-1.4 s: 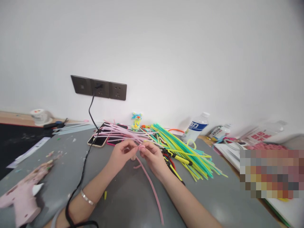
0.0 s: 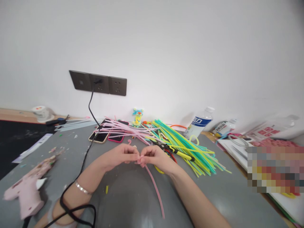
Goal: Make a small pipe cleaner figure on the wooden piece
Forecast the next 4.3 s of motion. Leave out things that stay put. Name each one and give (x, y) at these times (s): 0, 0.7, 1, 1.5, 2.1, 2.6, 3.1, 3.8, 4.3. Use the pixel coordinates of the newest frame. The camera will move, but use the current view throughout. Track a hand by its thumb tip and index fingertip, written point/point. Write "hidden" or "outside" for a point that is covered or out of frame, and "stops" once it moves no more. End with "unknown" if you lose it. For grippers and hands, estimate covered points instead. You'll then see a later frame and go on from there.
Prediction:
small pink pipe cleaner coil: (140, 159) (141, 153) (142, 153) (144, 147) (144, 148) (144, 146) stops
left hand: (143, 157)/(137, 164) (142, 148)/(137, 156) (143, 148)/(138, 154) (143, 149)/(142, 146) (142, 149)/(143, 148) (142, 148)/(143, 143) (142, 148)/(139, 143) (143, 148)/(143, 146) (142, 147)/(142, 147)
right hand: (139, 160)/(141, 160) (140, 154)/(142, 155) (141, 155)/(142, 154) (144, 148)/(143, 150) (143, 147)/(142, 149) (145, 147)/(144, 145) (144, 145)/(143, 145) (142, 147)/(143, 145) (142, 148)/(143, 145)

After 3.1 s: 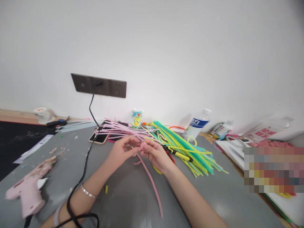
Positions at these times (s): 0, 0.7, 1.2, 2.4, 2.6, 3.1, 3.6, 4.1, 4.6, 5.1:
right hand: (143, 145)/(142, 145) (141, 148)/(142, 145) (141, 148)/(142, 146) (141, 148)/(142, 147) (141, 149)/(142, 148) (142, 147)/(142, 145) (143, 147)/(143, 144) (140, 150)/(142, 147) (140, 155)/(139, 145) (139, 154)/(139, 148)

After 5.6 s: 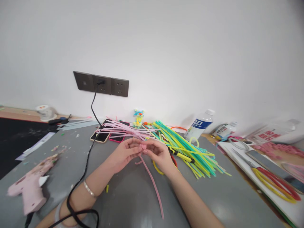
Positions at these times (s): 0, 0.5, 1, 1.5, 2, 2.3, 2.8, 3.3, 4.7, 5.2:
left hand: (144, 148)/(141, 144) (145, 149)/(141, 143) (145, 150)/(143, 145) (144, 149)/(143, 141) (145, 150)/(141, 143) (145, 151)/(140, 146) (146, 151)/(139, 148) (143, 147)/(139, 146) (142, 147)/(138, 145) (143, 149)/(135, 149)
right hand: (144, 152)/(142, 145) (145, 149)/(144, 146) (145, 150)/(144, 147) (142, 153)/(142, 144) (140, 155)/(142, 150) (140, 157)/(143, 152) (140, 156)/(145, 155) (141, 155)/(143, 150) (143, 149)/(145, 147) (142, 151)/(146, 151)

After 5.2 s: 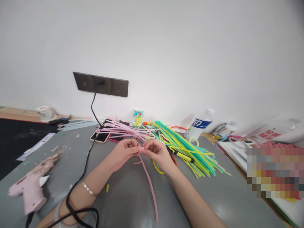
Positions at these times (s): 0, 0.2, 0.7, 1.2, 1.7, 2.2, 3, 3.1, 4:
left hand: (143, 148)/(135, 149) (143, 147)/(138, 149) (144, 148)/(138, 147) (144, 148)/(140, 145) (143, 148)/(135, 146) (143, 148)/(136, 148) (144, 150)/(141, 147) stops
right hand: (142, 151)/(146, 150) (141, 152)/(145, 150) (142, 150)/(145, 150) (144, 148)/(147, 146) (144, 148)/(146, 147) (144, 147)/(146, 147) (142, 153)/(144, 146) (143, 153)/(144, 145) (143, 150)/(144, 143)

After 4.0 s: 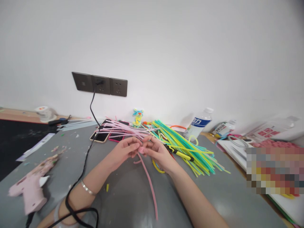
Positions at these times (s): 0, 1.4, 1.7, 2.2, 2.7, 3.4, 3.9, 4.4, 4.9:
small pink pipe cleaner coil: (142, 149) (124, 158) (122, 161) stops
long pink pipe cleaner: (151, 183) (151, 183) (151, 183) (151, 184) (147, 163) (143, 142) (145, 142) (145, 143) (142, 146)
small wooden piece: hidden (134, 150) (134, 150) (134, 149) (131, 136) (138, 139) (139, 141) (139, 142) (137, 139)
left hand: (141, 145)/(140, 147) (128, 158)/(127, 160) (131, 152)/(128, 154) (137, 150)/(136, 150) (132, 139)/(130, 136) (137, 143)/(134, 143) (139, 142)/(133, 144) (139, 142)/(135, 141) (138, 141)/(131, 142)
right hand: (143, 150)/(144, 142) (148, 140)/(146, 139) (139, 153)/(143, 153) (140, 153)/(141, 152) (148, 139)/(145, 142) (144, 144)/(143, 151) (145, 145)/(145, 150) (147, 146)/(148, 150) (142, 149)/(143, 152)

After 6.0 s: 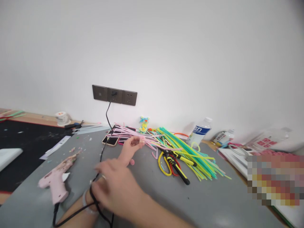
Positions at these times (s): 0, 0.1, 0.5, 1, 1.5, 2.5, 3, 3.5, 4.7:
long pink pipe cleaner: (151, 139) (155, 139) (161, 140) (148, 140) (150, 135) (154, 135) (155, 135) (165, 138) hidden
pink hot glue gun: (56, 179) (56, 179) (102, 163) (166, 140) (169, 147) (165, 151) (168, 150) (169, 150) (113, 128)
right hand: (92, 185)/(90, 175) (54, 202)/(72, 176) unknown

